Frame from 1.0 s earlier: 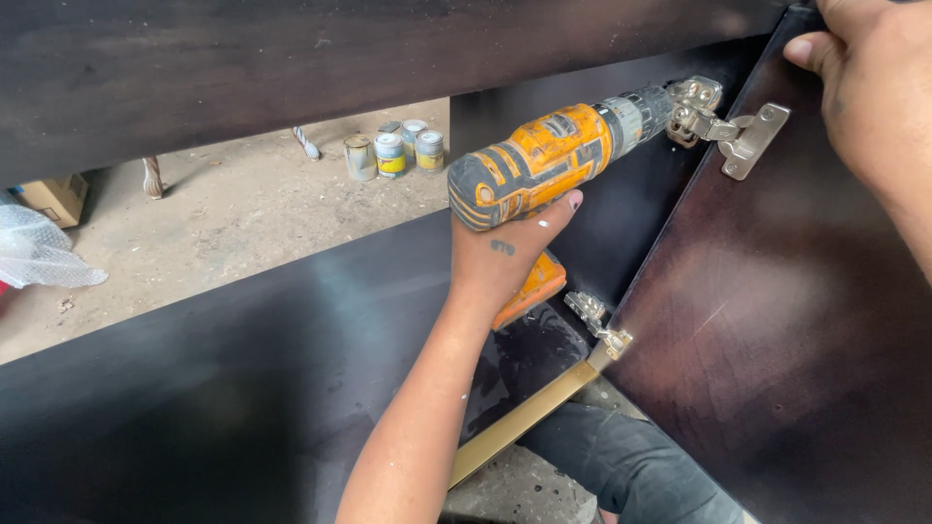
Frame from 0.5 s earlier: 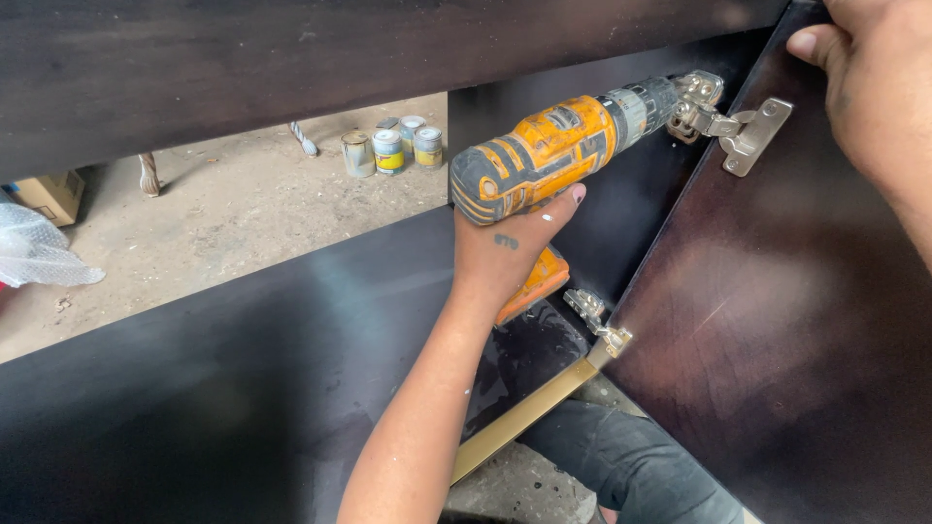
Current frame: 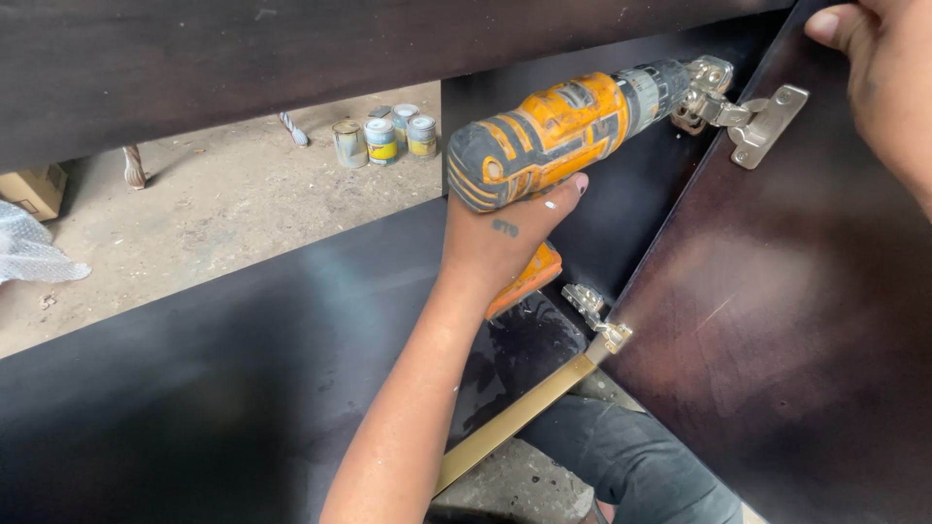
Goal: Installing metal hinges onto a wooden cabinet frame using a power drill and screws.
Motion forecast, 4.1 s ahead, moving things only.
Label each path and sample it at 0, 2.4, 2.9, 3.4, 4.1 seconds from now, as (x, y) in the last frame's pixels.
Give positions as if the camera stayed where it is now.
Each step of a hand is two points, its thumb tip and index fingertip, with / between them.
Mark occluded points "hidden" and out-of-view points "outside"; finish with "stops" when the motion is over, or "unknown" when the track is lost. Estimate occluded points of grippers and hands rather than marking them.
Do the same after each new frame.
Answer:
left hand: (580, 176)/(564, 135) (590, 174)/(578, 136) (589, 165)/(572, 127) (586, 163)/(579, 139) (569, 184)/(558, 212)

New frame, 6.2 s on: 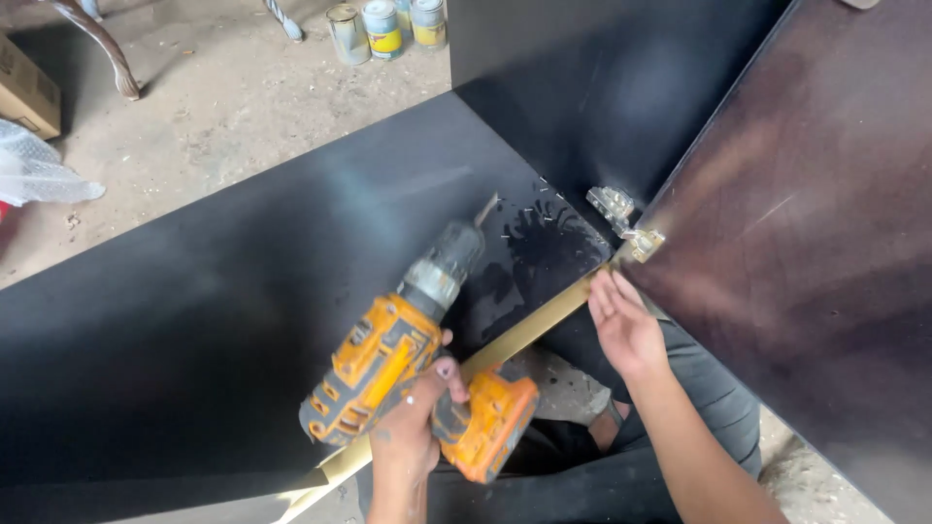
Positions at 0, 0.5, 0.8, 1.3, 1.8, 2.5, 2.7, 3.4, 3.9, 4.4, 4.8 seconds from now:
orange and black cordless drill: (386, 361) (373, 384) (359, 382) (355, 381) (412, 377) (471, 359) (474, 363) (525, 331) (543, 323) (533, 300) (534, 292)
small silver screw: hidden hidden hidden hidden hidden (571, 265) (571, 268) (609, 219) (620, 212) stops
left hand: (446, 361)/(450, 378) (422, 387)/(421, 369) (410, 385)/(411, 362) (401, 381)/(410, 366) (449, 378)/(464, 386) (506, 369)/(513, 378) (510, 373)/(516, 389) (557, 335)/(551, 349) (573, 330)/(560, 350) (566, 301)/(559, 337) (566, 294)/(563, 323)
right hand: (616, 298)/(614, 277) (613, 296)/(610, 268) (611, 300)/(609, 266) (543, 270)/(549, 277) (530, 247)/(525, 249) (574, 260)/(566, 265) (573, 260)/(565, 267) (619, 226)/(586, 220) (626, 223)/(604, 223) (632, 229)/(613, 224) (631, 228)/(612, 224)

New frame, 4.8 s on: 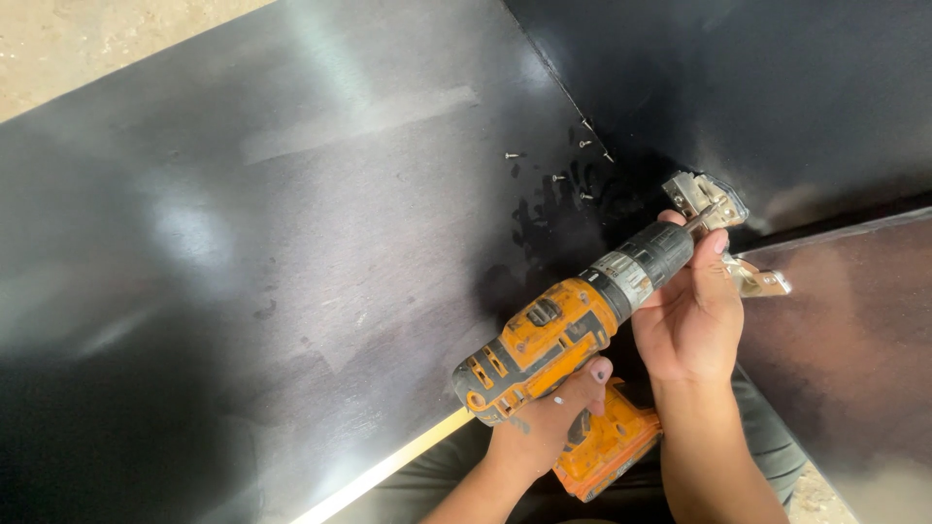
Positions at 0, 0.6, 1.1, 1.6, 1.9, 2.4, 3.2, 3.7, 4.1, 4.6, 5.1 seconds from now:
orange and black cordless drill: (553, 339) (548, 332) (551, 332) (552, 326) (549, 332) (550, 327) (331, 486) (455, 474) (504, 473) (519, 436) (536, 375)
small silver screw: (587, 196) (587, 196) (587, 196) (587, 196) (587, 196) (587, 196) (595, 275) (600, 328) (618, 323) (674, 290) (706, 240)
left hand: (606, 358)/(594, 399) (600, 358)/(588, 407) (602, 357)/(587, 410) (606, 352)/(601, 382) (605, 352)/(596, 401) (613, 352)/(620, 373) (405, 496)/(418, 521) (502, 499)/outside (549, 498)/(532, 512) (568, 460)/(565, 491) (594, 398)/(600, 415)
right hand: (719, 237)/(684, 219) (718, 236)/(685, 212) (718, 234)/(674, 214) (684, 263)/(661, 282) (612, 313)/(616, 327) (608, 317)/(604, 297) (581, 187)/(591, 195) (602, 305)/(597, 277) (634, 326)/(628, 317) (683, 296)/(683, 279) (690, 273)/(670, 244)

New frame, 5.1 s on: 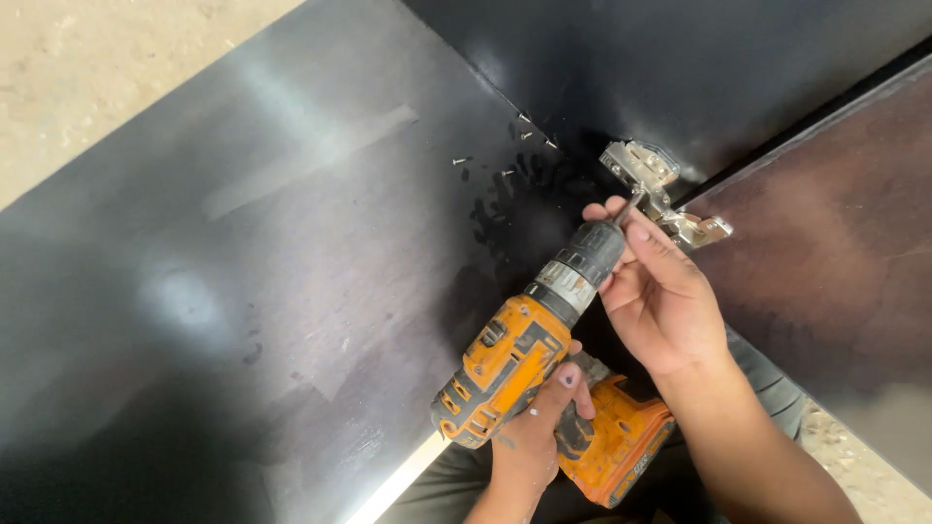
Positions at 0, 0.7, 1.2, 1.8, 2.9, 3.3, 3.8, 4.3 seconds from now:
orange and black cordless drill: (514, 357) (517, 328) (520, 325) (523, 326) (515, 322) (517, 321) (518, 319) (478, 412)
small silver screw: (639, 194) (661, 186) (661, 176) (663, 178) hidden hidden hidden hidden
left hand: (571, 366)/(581, 381) (573, 341)/(584, 328) (576, 337)/(582, 332) (582, 337)/(593, 364) (570, 344)/(579, 387) (576, 339)/(584, 359) (577, 340)/(582, 343) (543, 431)/(553, 493)
right hand: (634, 228)/(612, 205) (647, 227)/(630, 200) (645, 229)/(633, 199) (642, 232)/(634, 202) (573, 289)/(573, 294) (576, 294)/(569, 294) (572, 300)/(565, 291) (563, 228)/(544, 198)

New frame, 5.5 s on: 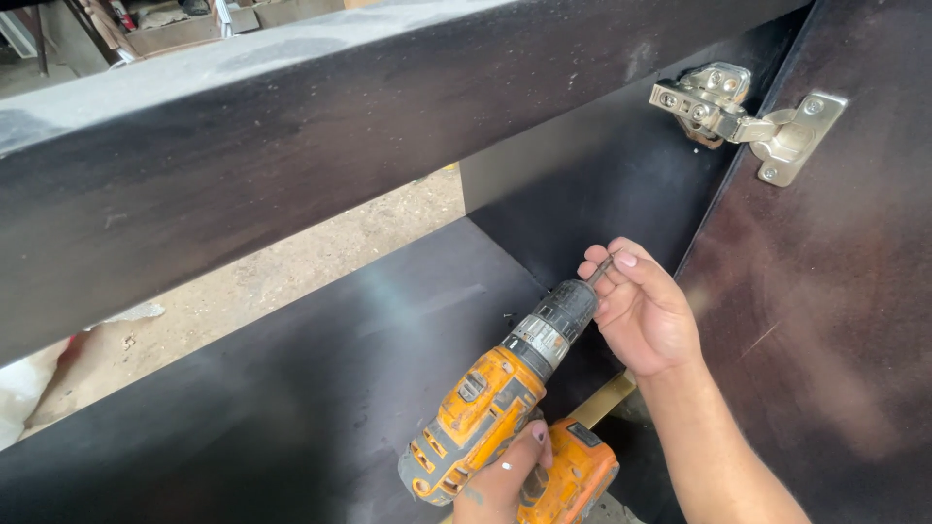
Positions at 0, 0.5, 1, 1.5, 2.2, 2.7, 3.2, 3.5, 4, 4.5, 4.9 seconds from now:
orange and black cordless drill: (486, 410) (505, 390) (509, 336) (511, 311) (518, 253) (519, 241) (526, 235) (521, 236) (527, 223) (542, 214) (534, 223)
small silver screw: (613, 256) (638, 235) (667, 176) (686, 155) (694, 139) (717, 137) (726, 138) (711, 139) (714, 136) (723, 128) (699, 131)
left hand: (538, 419)/(528, 465) (556, 404)/(559, 398) (565, 354)/(559, 395) (569, 331)/(556, 375) (580, 289)/(569, 315) (589, 281)/(574, 296) (566, 288)/(568, 314) (564, 282)/(568, 301) (567, 276)/(552, 319) (576, 271)/(567, 315) (586, 268)/(587, 314)
right hand: (617, 258)/(613, 252) (643, 235)/(636, 231) (667, 188)/(660, 177) (679, 171)/(675, 155) (699, 147)/(686, 130) (615, 259)/(600, 243) (547, 485)/(529, 409) (521, 469)/(519, 409) (517, 463)/(524, 413) (521, 452)/(524, 411) (470, 500)/(484, 431)

